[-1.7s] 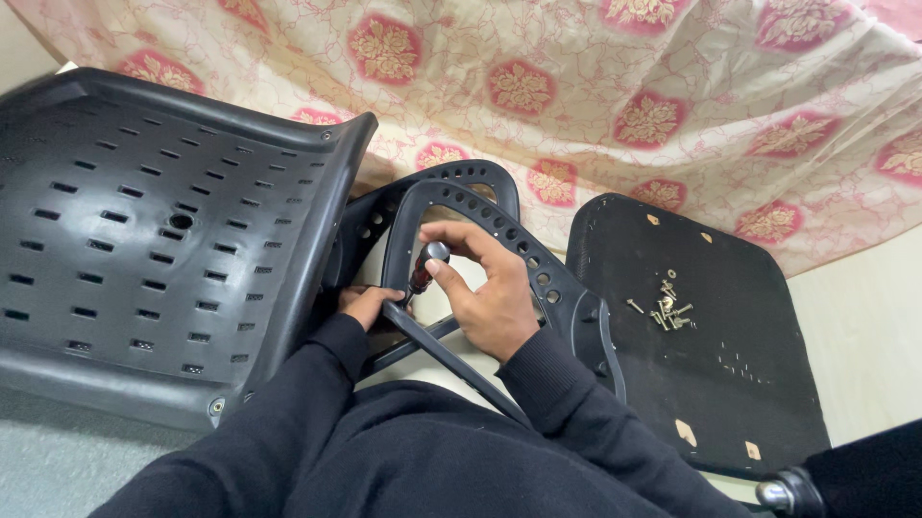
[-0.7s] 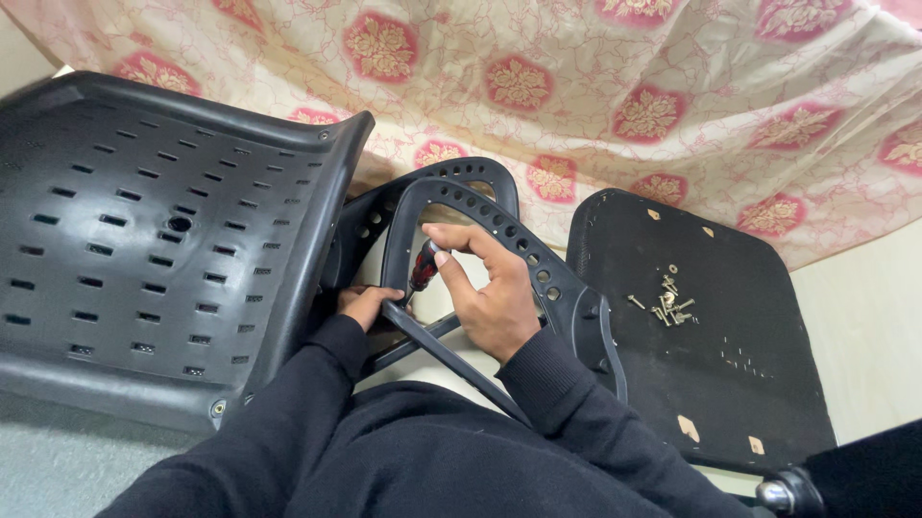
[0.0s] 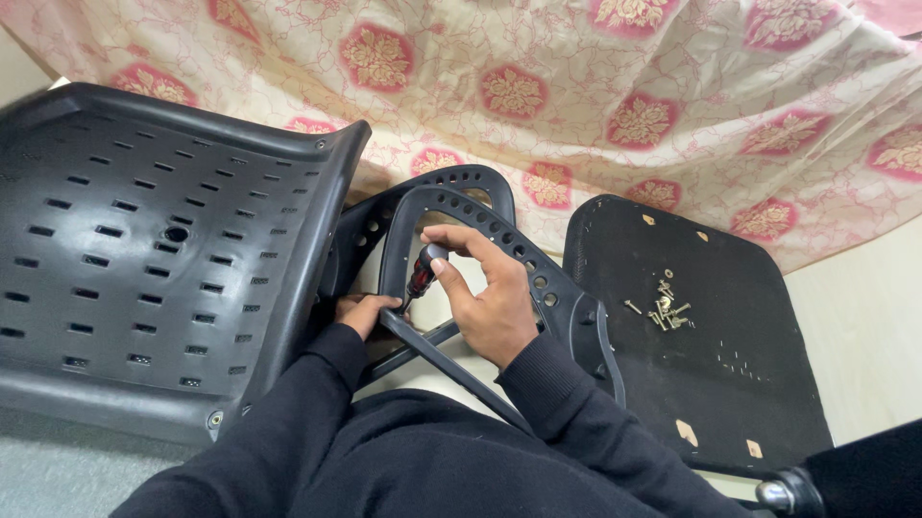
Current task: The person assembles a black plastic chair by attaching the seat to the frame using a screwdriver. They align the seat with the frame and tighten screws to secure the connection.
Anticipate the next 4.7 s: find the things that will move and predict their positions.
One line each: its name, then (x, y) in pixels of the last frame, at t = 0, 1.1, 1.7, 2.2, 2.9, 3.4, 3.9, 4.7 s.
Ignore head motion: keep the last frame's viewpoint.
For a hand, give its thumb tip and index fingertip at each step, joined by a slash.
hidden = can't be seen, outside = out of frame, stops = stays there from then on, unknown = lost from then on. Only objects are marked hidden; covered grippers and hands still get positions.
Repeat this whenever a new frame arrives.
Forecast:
red and black handled screwdriver: (422, 270) (437, 241) (404, 299) (397, 300) (403, 302) (431, 296) (563, 271) (669, 323)
black plastic armrest frame with round holes: (532, 268) (529, 267) (522, 257) (515, 255) (518, 259) (517, 251) (522, 256) (523, 258)
right hand: (438, 265)/(432, 236) (417, 242)/(419, 210) (392, 315)/(403, 308) (389, 314)/(408, 316) (396, 317)/(418, 319) (418, 313)/(436, 310) (543, 279)/(555, 280) (646, 321)/(666, 331)

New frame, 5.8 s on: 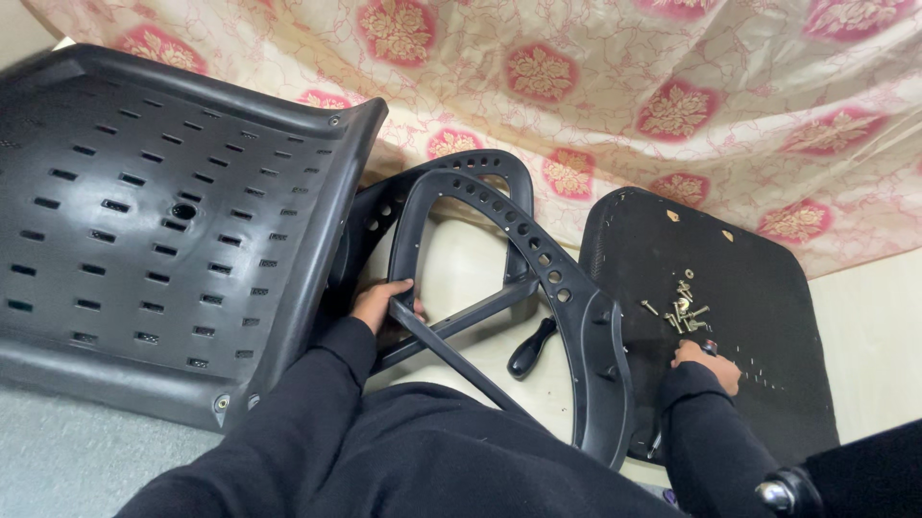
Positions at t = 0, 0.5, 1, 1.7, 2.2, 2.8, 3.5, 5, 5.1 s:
red and black handled screwdriver: (709, 347) (709, 346) (708, 347) (627, 281) (632, 258) (589, 198) (469, 229) (454, 239) (455, 239)
black plastic armrest frame with round holes: (539, 252) (541, 252) (541, 249) (538, 246) (532, 245) (529, 246) (529, 243) (521, 249) (520, 250)
left hand: (407, 282)/(414, 294) (411, 282)/(417, 293) (412, 280)/(418, 294) (416, 274)/(421, 278) (418, 243)/(379, 244) (413, 243)/(415, 252) (411, 239)/(416, 246) (400, 233)/(412, 244) (401, 231)/(412, 243)
right hand: (688, 343)/(690, 355) (686, 341)/(689, 351) (682, 337)/(693, 353) (594, 290)/(619, 290) (606, 262)/(627, 264) (593, 170)/(604, 149) (474, 223)/(490, 206) (454, 238)/(467, 234) (459, 241)/(468, 232)

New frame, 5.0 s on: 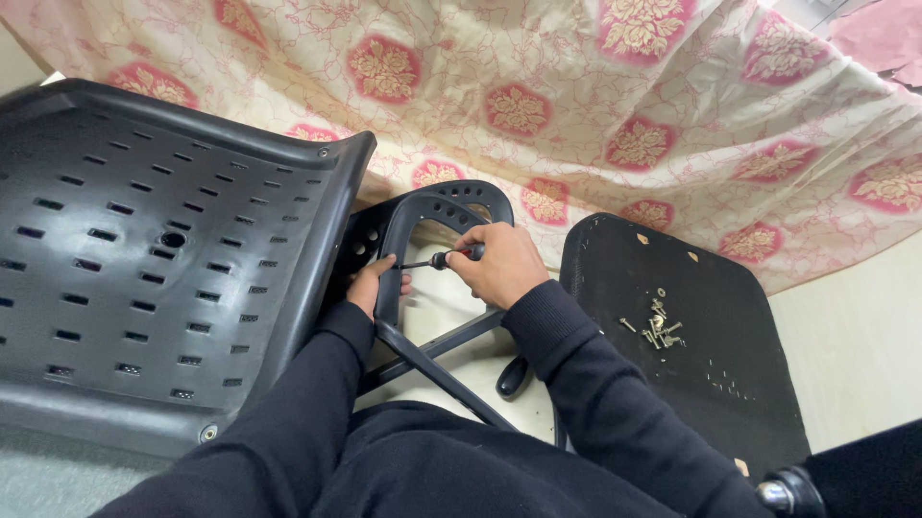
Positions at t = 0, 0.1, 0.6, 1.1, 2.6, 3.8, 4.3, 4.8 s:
red and black handled screwdriver: (448, 259) (449, 259) (451, 259) (445, 256) (427, 237) (431, 242) (433, 233) (435, 243)
right hand: (448, 257)/(460, 254) (452, 260)/(461, 252) (459, 264)/(464, 249) (450, 259)/(454, 243) (427, 234)/(440, 225) (435, 222)/(445, 227) (426, 239)/(440, 218) (436, 228)/(458, 207)

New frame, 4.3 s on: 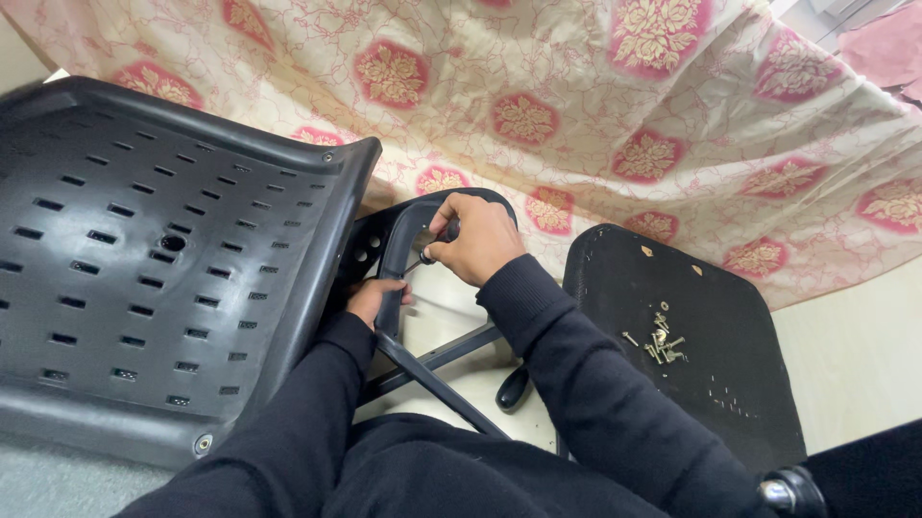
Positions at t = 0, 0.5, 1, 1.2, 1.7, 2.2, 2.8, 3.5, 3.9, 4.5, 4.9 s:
black plastic armrest frame with round holes: (511, 281) (511, 281) (512, 279) (510, 281) (520, 280) (522, 285) stops
right hand: (427, 253)/(442, 232) (438, 242)/(460, 222) (449, 253)/(450, 227) (436, 230)/(468, 199) (434, 237)/(447, 201) (448, 219)/(456, 188) (430, 221)/(446, 218) (444, 214)/(448, 193) (432, 218)/(446, 203) (434, 225)/(447, 216) (450, 225)/(456, 200)

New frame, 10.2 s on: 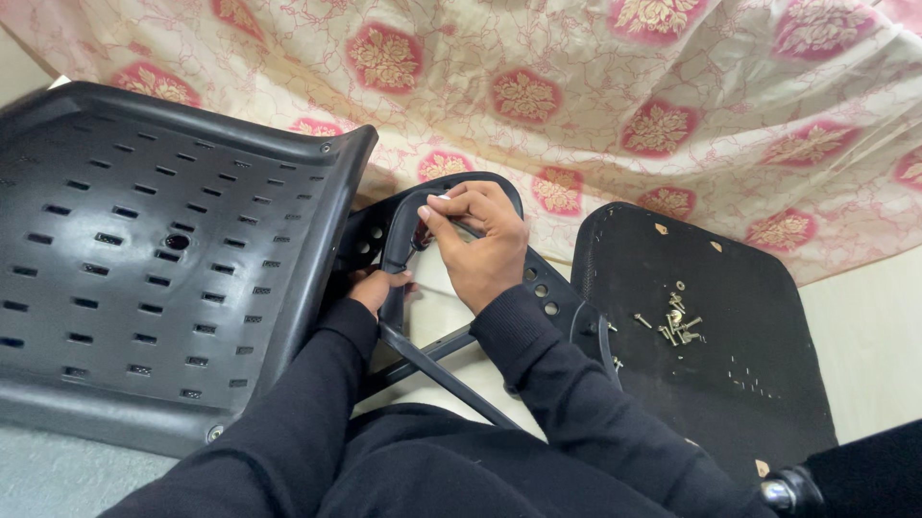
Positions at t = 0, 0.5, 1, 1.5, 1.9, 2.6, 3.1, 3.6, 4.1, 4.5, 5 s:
left hand: (408, 276)/(410, 276) (409, 275)/(411, 276) (408, 272)/(411, 275) (408, 271)/(410, 274) (406, 271)/(410, 273) (401, 259)/(407, 268) (412, 231)/(405, 256) (410, 227)/(400, 236) (411, 239)/(378, 246) stops
right hand: (425, 212)/(432, 202) (432, 209)/(437, 192) (438, 214)/(440, 199) (430, 215)/(440, 202) (438, 207)/(438, 187) (442, 211)/(442, 194) (442, 215)/(450, 197) (444, 220)/(456, 197) (447, 220)/(447, 194) (449, 220)/(455, 196) (455, 217)/(454, 191)

